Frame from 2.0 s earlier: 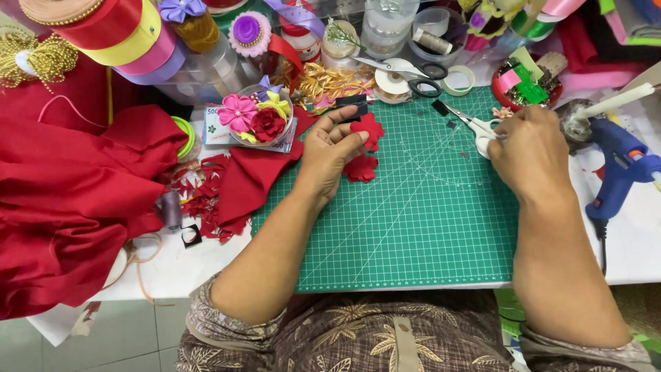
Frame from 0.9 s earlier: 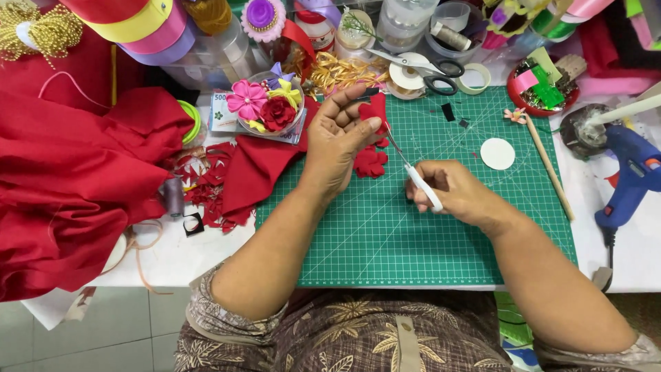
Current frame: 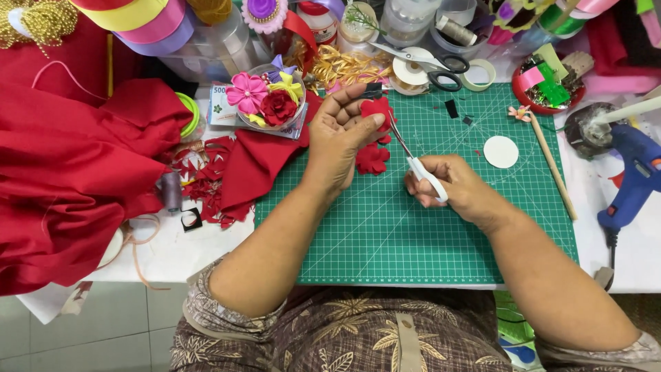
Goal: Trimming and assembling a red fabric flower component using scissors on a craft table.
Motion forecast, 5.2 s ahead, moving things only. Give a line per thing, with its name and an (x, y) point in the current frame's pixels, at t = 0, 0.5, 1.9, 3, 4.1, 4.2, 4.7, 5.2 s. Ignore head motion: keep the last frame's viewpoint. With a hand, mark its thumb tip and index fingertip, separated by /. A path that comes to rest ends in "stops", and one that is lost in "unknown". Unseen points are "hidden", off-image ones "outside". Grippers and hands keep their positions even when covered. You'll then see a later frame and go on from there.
right hand: (411, 183)/(412, 193) (407, 181)/(412, 191) (404, 183)/(423, 193) (405, 184)/(426, 197) (408, 182)/(420, 195) (407, 182)/(424, 194) stops

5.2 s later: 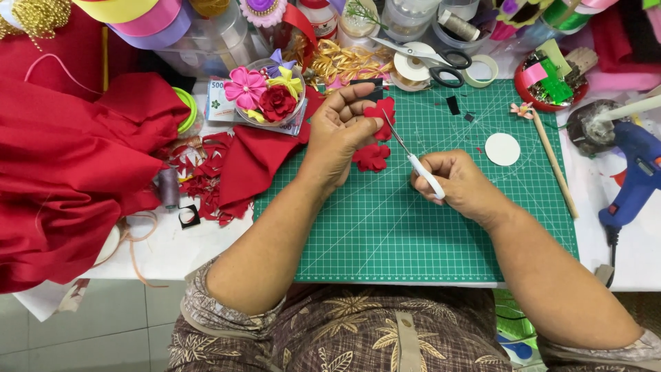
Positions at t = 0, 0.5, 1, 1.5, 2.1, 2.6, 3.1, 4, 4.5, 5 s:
white-handled scissors: (412, 158) (443, 124) (449, 125) (463, 119) (411, 162) stops
red fabric flower cutout: (379, 116) (377, 112) (414, 162) (416, 140) (367, 98) (383, 110) (384, 112) stops
left hand: (379, 121)/(368, 87) (378, 118)/(366, 83) (409, 165)/(411, 117) (420, 150)/(405, 116) (370, 104)/(350, 69) (390, 116)/(366, 79) (390, 118)/(370, 82) (389, 119)/(371, 84) (383, 116)/(370, 84) (377, 113)/(365, 81)
right hand: (406, 181)/(428, 194) (444, 145)/(427, 160) (419, 158)/(426, 161) (424, 137)/(432, 144) (408, 189)/(415, 192) (405, 181)/(411, 187) (403, 179)/(414, 188) (404, 179)/(425, 190) (402, 181)/(429, 193) (402, 184)/(429, 196)

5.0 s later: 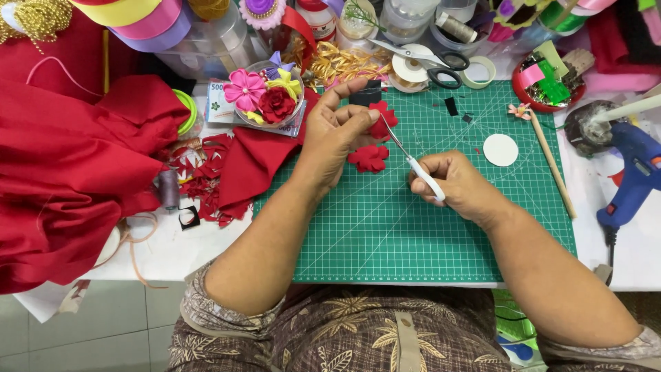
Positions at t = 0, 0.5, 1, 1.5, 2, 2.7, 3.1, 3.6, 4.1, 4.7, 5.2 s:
red fabric flower cutout: (381, 118) (379, 119) (380, 119) (382, 116) (380, 118) (382, 122) (382, 122) (381, 121) (382, 120) (382, 121) (368, 108)
left hand: (375, 115)/(364, 82) (375, 113)/(362, 81) (375, 113)/(363, 82) (385, 121)/(371, 85) (383, 121)/(372, 85) (385, 125)/(373, 88) (385, 125)/(374, 87) (385, 125)/(373, 86) (381, 121)/(372, 84) (380, 119)/(371, 84) (364, 103)/(352, 75)
right hand: (401, 185)/(428, 196) (400, 185)/(427, 197) (399, 187)/(428, 200) (401, 182)/(428, 195) (412, 182)/(421, 196) (412, 184)/(427, 196) (410, 184)/(433, 196) (409, 186)/(438, 198) (408, 187)/(440, 197) (408, 187)/(438, 198) (428, 191)/(434, 189)

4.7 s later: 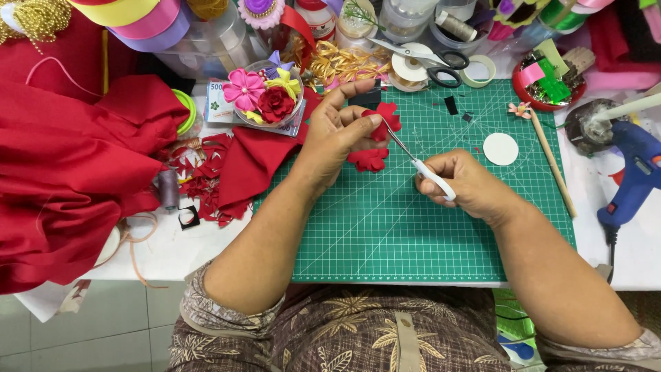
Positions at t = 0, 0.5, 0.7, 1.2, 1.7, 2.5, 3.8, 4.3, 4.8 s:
red fabric flower cutout: (382, 120) (368, 107) (371, 111) (393, 132) (398, 138) (398, 136) (393, 131) (373, 112) (367, 105)
left hand: (380, 118)/(371, 83) (364, 103)/(352, 74) (369, 108)/(356, 79) (398, 131)/(383, 102) (401, 136)/(391, 109) (405, 140)/(389, 108) (401, 132)/(384, 103) (377, 110)/(359, 84) (365, 105)/(351, 82)
right hand: (408, 186)/(439, 197) (429, 191)/(434, 188) (439, 182)/(438, 156) (409, 145)/(412, 133) (414, 141)/(411, 140) (414, 143)/(412, 147) (417, 143)/(418, 145) (455, 161)/(448, 143) (451, 175)/(456, 162)

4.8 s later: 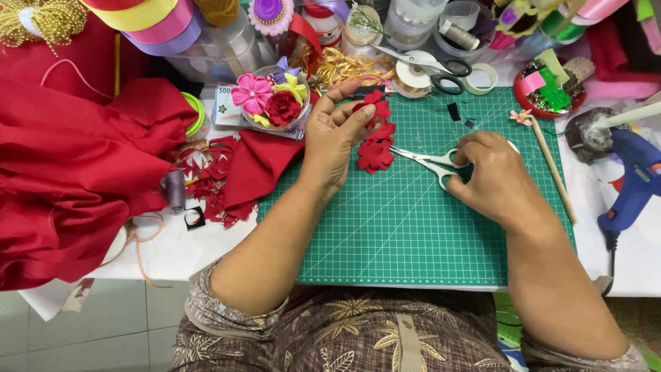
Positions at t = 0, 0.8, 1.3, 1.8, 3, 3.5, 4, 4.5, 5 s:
white-handled scissors: (428, 161) (458, 140) (430, 147) (427, 146) (427, 147) (427, 147) (427, 147) (428, 147) (434, 150)
left hand: (370, 109)/(357, 87) (372, 110)/(358, 88) (382, 113)/(367, 91) stops
right hand: (453, 180)/(458, 167) (461, 153)/(488, 151) (440, 154)/(468, 159) (439, 155)/(465, 161) (438, 153)/(466, 163) (434, 156)/(467, 163) (435, 155)/(466, 164) (436, 154)/(463, 164) (437, 161)/(463, 163)

